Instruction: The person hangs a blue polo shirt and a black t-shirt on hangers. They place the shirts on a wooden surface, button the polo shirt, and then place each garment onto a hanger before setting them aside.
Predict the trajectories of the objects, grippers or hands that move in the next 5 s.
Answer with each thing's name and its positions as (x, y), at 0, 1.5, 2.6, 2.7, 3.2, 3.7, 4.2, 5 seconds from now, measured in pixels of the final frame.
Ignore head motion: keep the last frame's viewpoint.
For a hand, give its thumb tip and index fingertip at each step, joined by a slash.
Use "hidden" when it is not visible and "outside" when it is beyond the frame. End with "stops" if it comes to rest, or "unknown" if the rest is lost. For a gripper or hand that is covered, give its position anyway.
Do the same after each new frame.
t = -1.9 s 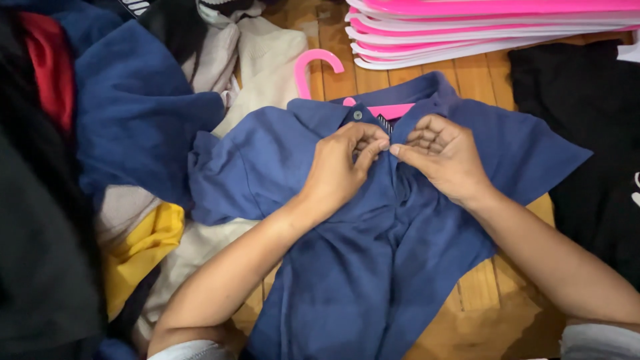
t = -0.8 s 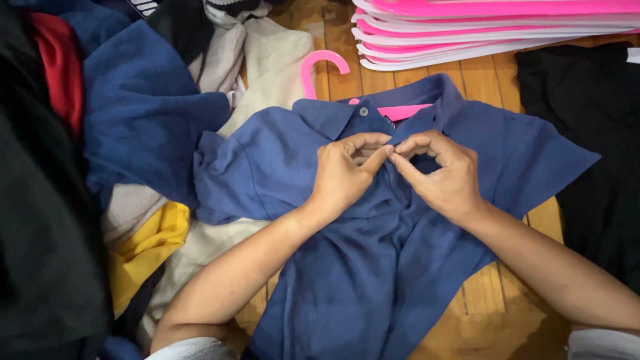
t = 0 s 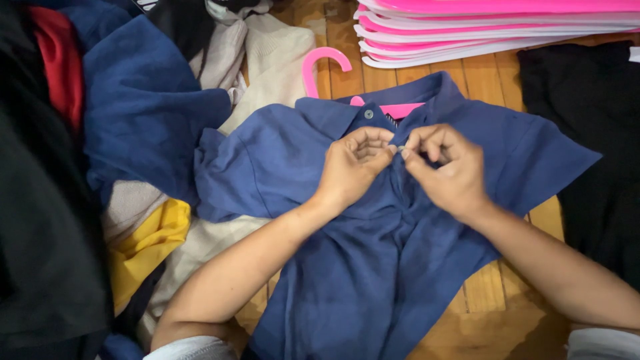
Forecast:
left hand: (392, 151)/(390, 138) (383, 125)/(383, 117) (393, 134)/(392, 121) (392, 133)/(386, 117) (396, 141)/(394, 131) (393, 139)/(398, 121) (391, 153)/(401, 130) (394, 151)/(407, 131)
right hand: (405, 151)/(432, 164) (401, 140)/(408, 125) (406, 145)/(424, 143) (410, 146)/(420, 142) (401, 147)/(418, 139) (399, 146)/(422, 152) (400, 148)/(419, 157) (394, 150)/(408, 158)

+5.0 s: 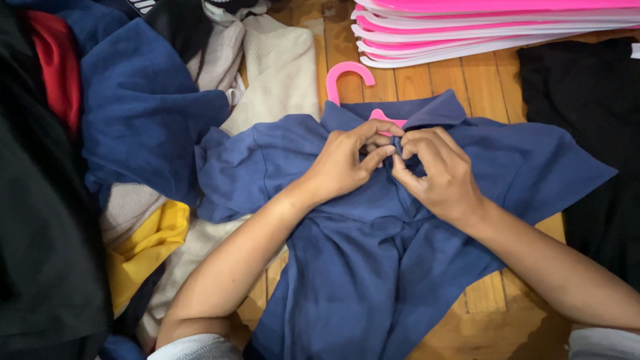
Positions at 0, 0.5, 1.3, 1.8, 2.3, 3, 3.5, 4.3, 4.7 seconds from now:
blue polo shirt: (380, 232) (379, 232) (379, 231) (379, 230) (378, 231) (379, 229) (379, 225) (381, 234) (397, 211)
pink plastic hanger: (378, 116) (378, 116) (378, 116) (378, 116) (378, 116) (378, 116) (369, 110) (389, 120) (453, 69)
left hand: (392, 151)/(404, 132) (389, 154)/(398, 138) (389, 150)/(392, 141) (389, 150)/(393, 140) (379, 129)/(383, 121) (345, 120)/(356, 104) (339, 116)/(318, 111) (320, 138)/(320, 123) (259, 121)/(247, 114)
right hand: (392, 150)/(406, 158) (392, 153)/(407, 159) (398, 145)/(401, 151) (395, 147)/(397, 151) (386, 158)/(380, 151) (410, 139)/(400, 130) (450, 114)/(451, 82) (470, 135)/(473, 121) (563, 60)/(572, 42)

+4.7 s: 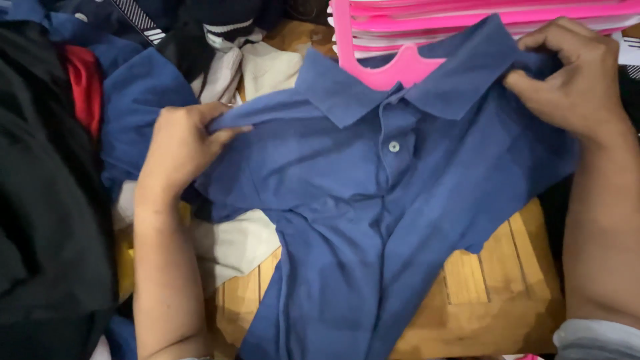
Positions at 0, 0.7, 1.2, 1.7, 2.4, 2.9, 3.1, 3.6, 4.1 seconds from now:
blue polo shirt: (375, 205) (369, 198) (372, 196) (374, 191) (374, 200) (377, 205) (378, 207) (386, 217) (408, 197)
pink plastic hanger: (390, 72) (406, 72) (434, 70) (404, 71) (400, 79) (388, 77) (386, 86) (395, 90) (395, 90)
left hand: (249, 128)/(239, 122) (220, 94)/(229, 84) (243, 101)/(251, 70) (208, 94)/(212, 97) (242, 142)/(218, 136) (182, 67)/(181, 72) (192, 85)/(182, 89) (289, 233)/(308, 224) (205, 139)/(224, 112)
right hand: (515, 66)/(520, 51) (476, 73)/(484, 35) (464, 69)/(475, 63) (451, 43)/(456, 47) (555, 172)/(563, 162) outside unknown

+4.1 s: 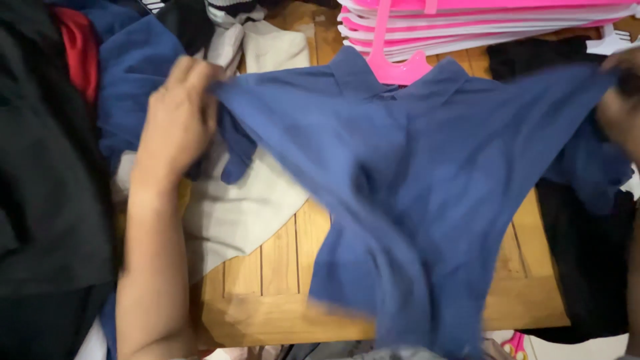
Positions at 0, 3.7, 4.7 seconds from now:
blue polo shirt: (410, 175) (410, 148) (399, 143)
pink plastic hanger: (398, 70) (398, 70) (411, 69)
left hand: (207, 109)/(228, 82) (298, 76)/(297, 39) (315, 78)/(289, 73)

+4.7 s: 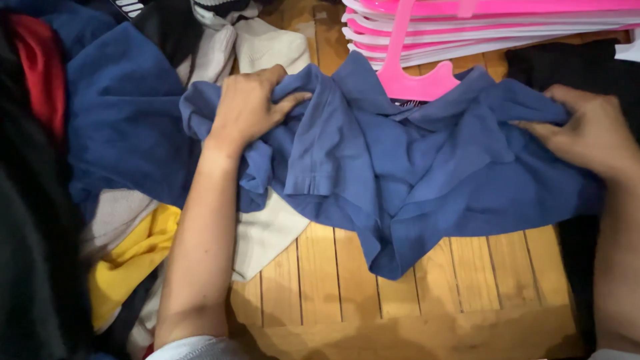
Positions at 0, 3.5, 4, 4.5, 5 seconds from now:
blue polo shirt: (400, 165) outside outside outside outside
pink plastic hanger: (415, 85) outside outside stops
left hand: (308, 95)/(279, 88) (630, 112)/outside outside outside (482, 104)/(468, 84)
right hand: (518, 124)/(533, 118) outside unknown

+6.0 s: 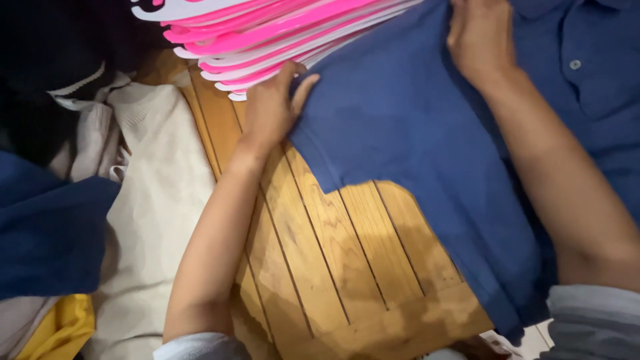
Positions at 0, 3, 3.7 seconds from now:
blue polo shirt: (490, 145) (526, 144) (527, 142)
left hand: (318, 81)/(304, 76) (415, 43)/(399, 37) (457, 41)/(455, 17)

